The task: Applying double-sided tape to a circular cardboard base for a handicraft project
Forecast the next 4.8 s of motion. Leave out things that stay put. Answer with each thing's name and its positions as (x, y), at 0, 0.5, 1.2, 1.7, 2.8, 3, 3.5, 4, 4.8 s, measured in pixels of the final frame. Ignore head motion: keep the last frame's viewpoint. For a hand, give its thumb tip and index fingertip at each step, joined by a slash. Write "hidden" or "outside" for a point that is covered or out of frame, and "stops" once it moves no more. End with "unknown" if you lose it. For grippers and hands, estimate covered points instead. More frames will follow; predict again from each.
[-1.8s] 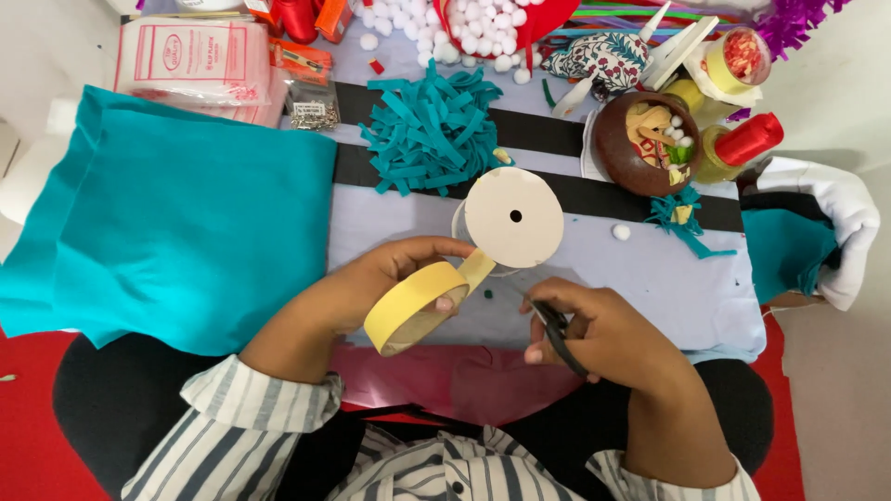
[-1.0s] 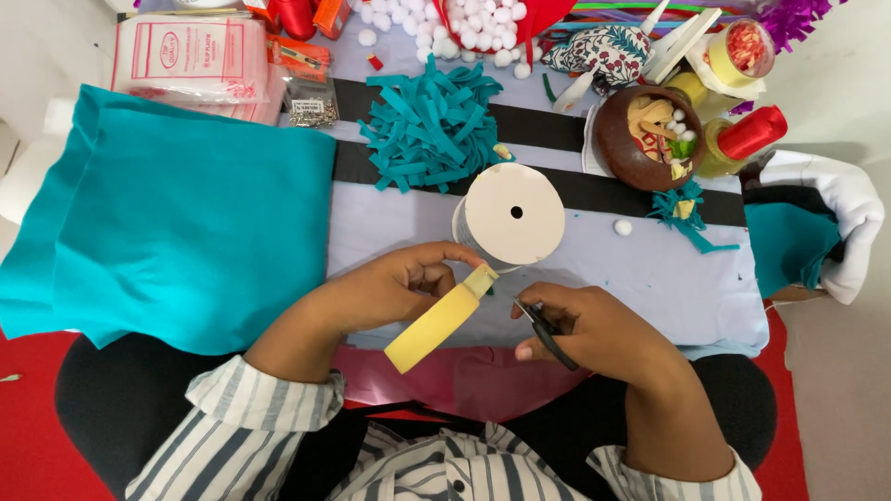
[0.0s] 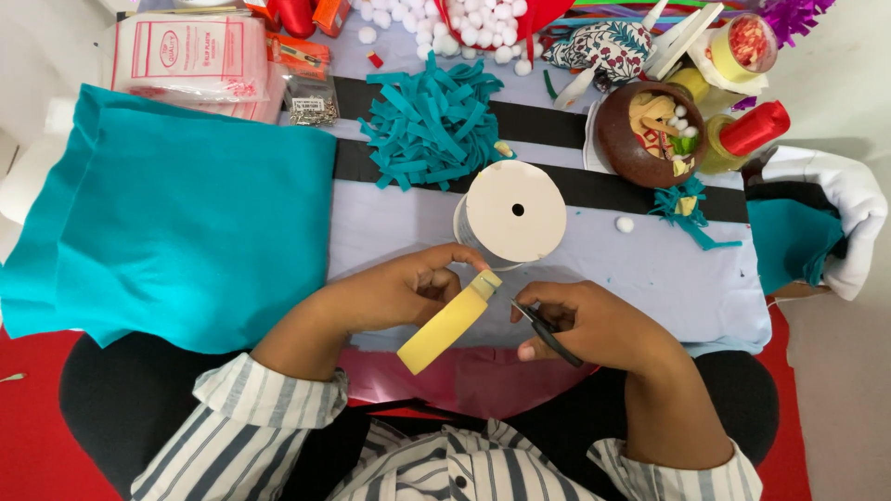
yellow double-sided tape roll: (443, 330) (441, 332) (439, 331) (431, 320) (418, 293) (419, 292) (421, 295) (422, 295) (419, 276)
black-handled scissors: (540, 326) (541, 327) (535, 323) (531, 316) (549, 316) (544, 302) (534, 303) (515, 304) (511, 298)
left hand: (454, 316)/(484, 271) (456, 320)/(484, 275) (456, 322)/(484, 271) (460, 317)/(482, 266) (446, 299)/(472, 253) (449, 300)/(472, 252) (446, 302)/(473, 253) (449, 302)/(474, 256) (449, 284)/(462, 234)
right hand: (518, 352)/(516, 319) (521, 355)/(514, 319) (516, 350)/(509, 317) (513, 343)/(512, 313) (513, 348)/(544, 237) (511, 333)/(532, 236) (504, 333)/(521, 242) (488, 334)/(513, 243) (478, 313)/(514, 242)

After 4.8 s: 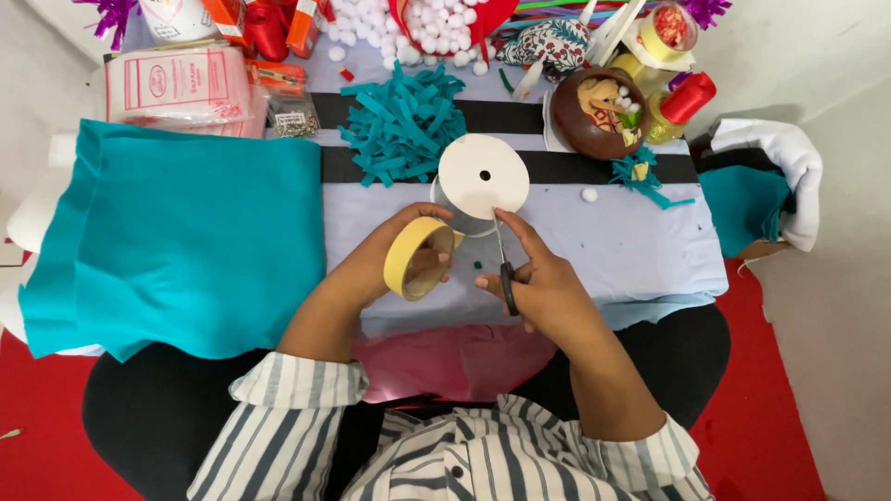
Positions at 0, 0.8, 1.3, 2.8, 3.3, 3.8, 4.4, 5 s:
yellow double-sided tape roll: (419, 257) (438, 284) (438, 280) (437, 275) (431, 274) (463, 307) stops
black-handled scissors: (504, 266) (523, 273) (512, 282) (511, 276) (516, 279) (529, 263) (517, 263) (521, 257)
left hand: (447, 260)/(453, 216) (455, 263)/(461, 222) (453, 268)/(458, 232) (463, 274)/(471, 222) (457, 266)/(466, 245) (454, 272)/(480, 260) (462, 274)/(478, 262) (460, 279)/(478, 265)
right hand: (477, 282)/(500, 218) (494, 280)/(507, 246) (513, 303)/(506, 268) (500, 302)/(505, 264) (496, 298)/(501, 264) (496, 276)/(512, 254) (481, 272)/(506, 249) (485, 267)/(510, 247)

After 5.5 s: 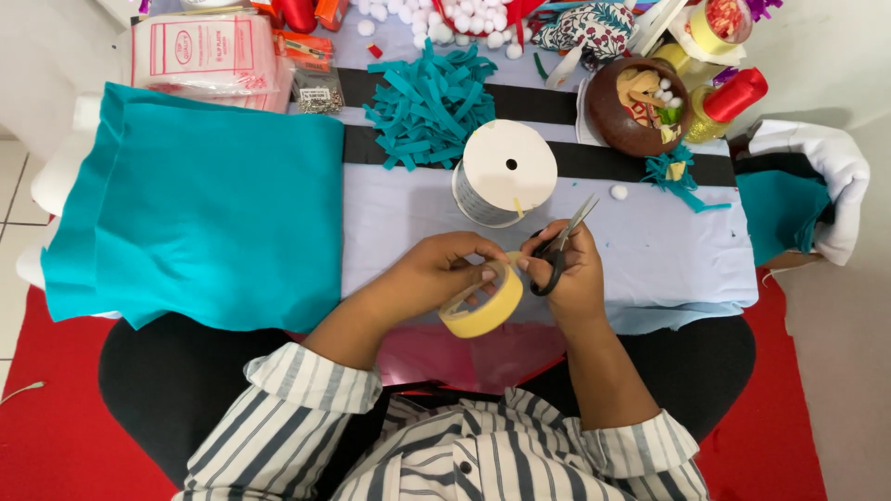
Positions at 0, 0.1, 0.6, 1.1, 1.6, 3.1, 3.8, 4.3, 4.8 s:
yellow double-sided tape roll: (480, 301) (479, 299) (457, 283) (463, 290) (463, 289) (463, 278) (465, 279) (465, 275) (464, 284)
black-handled scissors: (558, 245) (558, 242) (529, 285) (526, 284) (525, 281) (546, 271) (541, 266) (550, 268) (529, 290)
left hand: (485, 272)/(502, 260) (485, 272)/(500, 259) (469, 257)/(482, 243) (478, 267)/(490, 251) (477, 265)/(489, 249) (474, 255)/(484, 243) stops
right hand: (518, 256)/(546, 235) (517, 256)/(546, 235) (514, 314)/(527, 288) (507, 312)/(517, 286) (506, 308)/(517, 284) (519, 289)/(538, 217) (517, 282)/(532, 220) (520, 284)/(535, 215) (513, 320)/(515, 296)

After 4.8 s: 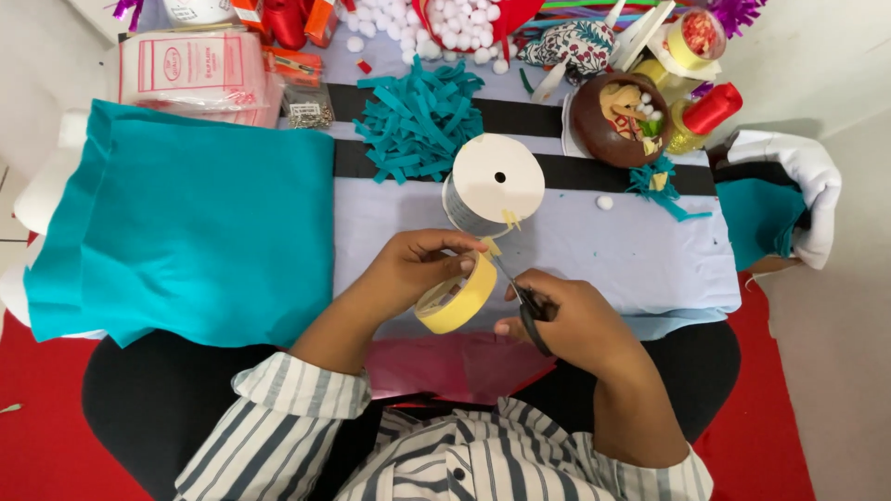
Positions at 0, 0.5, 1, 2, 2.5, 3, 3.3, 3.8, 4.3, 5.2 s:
black-handled scissors: (521, 296) (519, 288) (517, 287) (542, 269) (540, 269) (538, 274) (546, 269) (554, 274) (515, 284) (511, 279)
left hand: (467, 265)/(476, 247) (473, 269)/(481, 250) (472, 268)/(480, 250) (472, 266)/(481, 248) (471, 266)/(480, 248) (470, 264)/(481, 247) (470, 263)/(480, 246) (461, 253)/(469, 228) stops
right hand: (506, 326)/(507, 302) (499, 315)/(510, 294) (501, 310)/(510, 290) (521, 285)/(533, 221) (520, 285)/(528, 224) (516, 290)/(529, 225) (518, 285)/(533, 216) (522, 287)/(526, 263) (501, 313)/(508, 291) (489, 297)/(499, 280)

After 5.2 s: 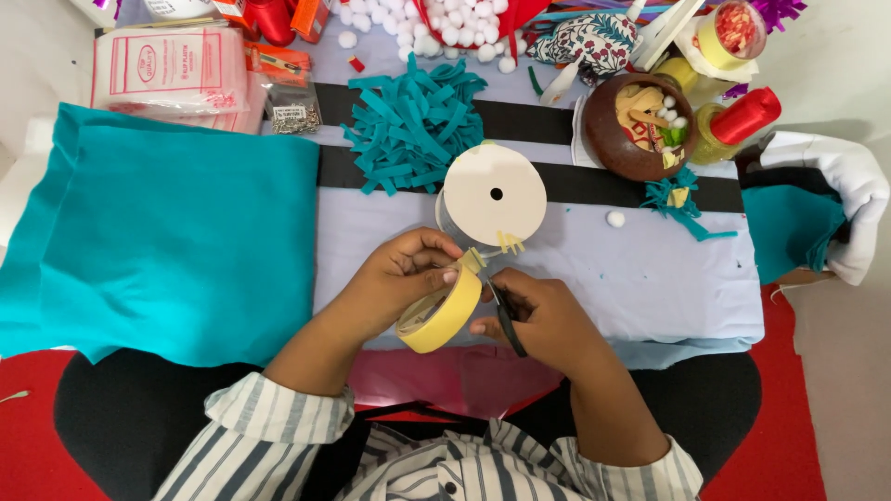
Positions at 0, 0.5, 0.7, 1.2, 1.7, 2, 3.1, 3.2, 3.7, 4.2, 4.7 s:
yellow double-sided tape roll: (440, 308) (441, 308) (438, 309) (443, 320) (439, 315) (428, 292) (430, 329) (440, 339) (415, 306) stops
black-handled scissors: (500, 303) (514, 298) (516, 297) (503, 309) (503, 305) (513, 299) (536, 303) (533, 310) (499, 306) (495, 301) (485, 309)
left hand: (455, 277)/(457, 253) (454, 277)/(456, 253) (453, 276)/(456, 248) (462, 287)/(467, 261) (456, 280)/(458, 254) (446, 256)/(454, 232) (456, 301)/(481, 255) (470, 320)/(493, 267) (455, 293)/(465, 245) (457, 308)/(474, 265) (453, 310)/(477, 269)
right hand: (474, 323)/(487, 303) (492, 318)/(504, 295) (494, 318)/(505, 295) (481, 334)/(493, 305) (478, 330)/(493, 296) (486, 330)/(496, 295) (484, 332)/(521, 291) (486, 343)/(519, 294) (461, 370)/(498, 341) (456, 342)/(490, 347) (441, 347)/(463, 328)

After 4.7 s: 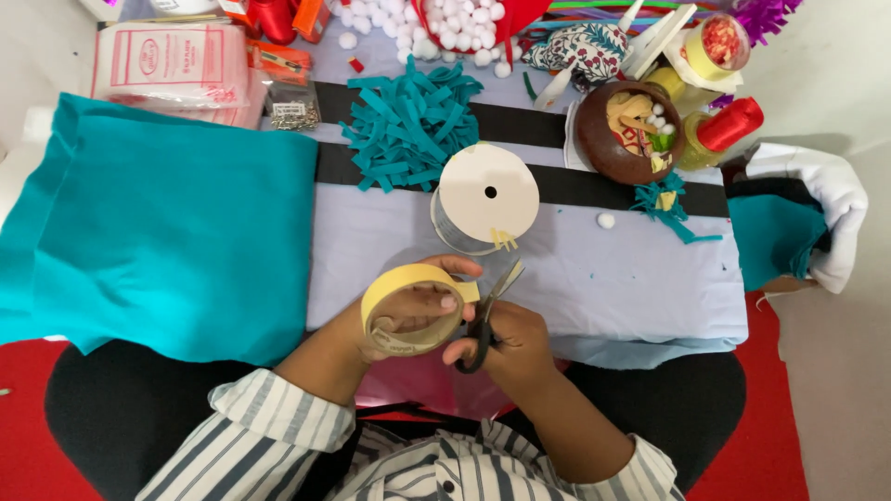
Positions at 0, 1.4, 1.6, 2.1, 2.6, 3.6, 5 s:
yellow double-sided tape roll: (412, 309) (424, 307) (423, 307) (420, 302) (422, 303) (413, 293) (411, 285)
black-handled scissors: (486, 309) (490, 313) (490, 312) (487, 307) (490, 309) (484, 287) (482, 279)
left hand: (455, 309)/(478, 269) (467, 297)/(483, 262) (462, 297)/(481, 263) (461, 294)/(479, 260) (466, 297)/(483, 262) (451, 279)/(466, 246) (448, 271)/(463, 242)
right hand: (442, 346)/(464, 327) (534, 273)/(539, 271) (531, 277)/(537, 269) (532, 277)/(540, 263) (530, 275)/(539, 264) (543, 259)/(537, 266) (528, 233)/(525, 244)

